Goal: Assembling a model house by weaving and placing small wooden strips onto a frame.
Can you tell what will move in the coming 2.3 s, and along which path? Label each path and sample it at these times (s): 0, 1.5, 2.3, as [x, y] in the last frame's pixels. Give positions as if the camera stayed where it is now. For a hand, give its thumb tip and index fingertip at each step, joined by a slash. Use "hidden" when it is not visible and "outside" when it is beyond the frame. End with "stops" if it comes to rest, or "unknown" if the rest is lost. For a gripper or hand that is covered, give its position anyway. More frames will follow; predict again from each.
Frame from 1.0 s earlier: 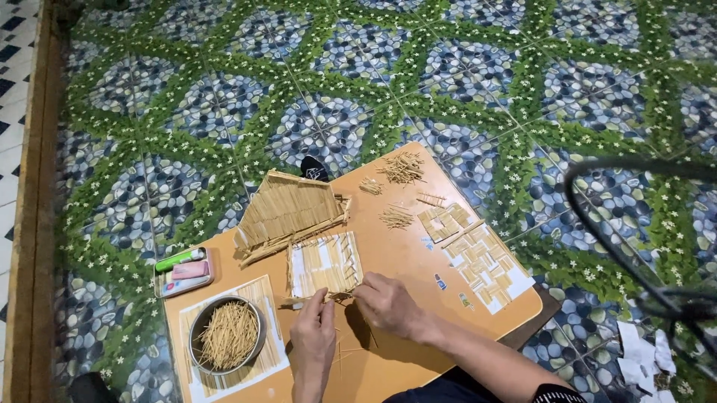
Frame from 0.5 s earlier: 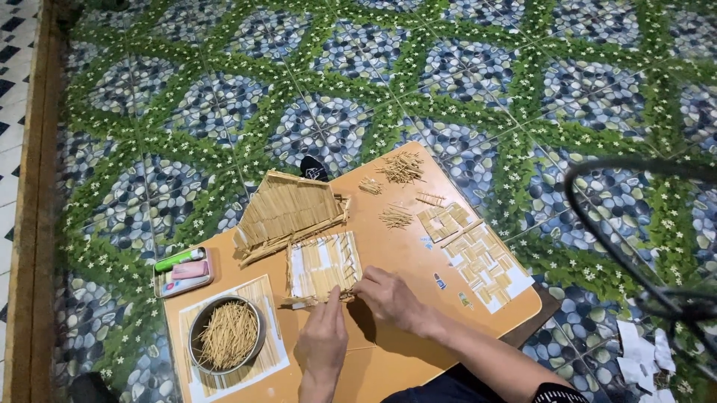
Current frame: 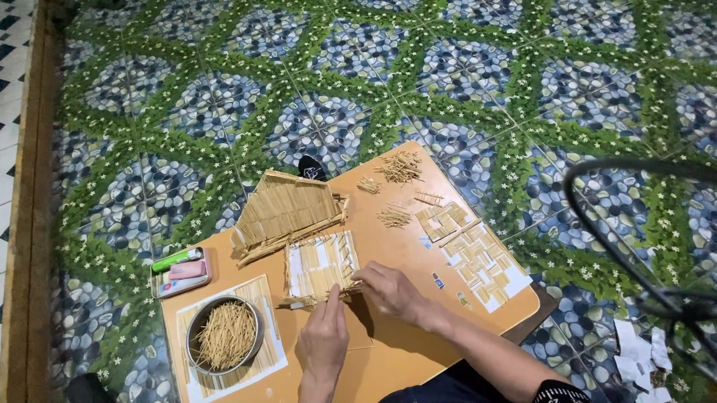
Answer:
right hand: [363, 287]/[353, 278] [360, 277]/[362, 282] [363, 280]/[367, 287]

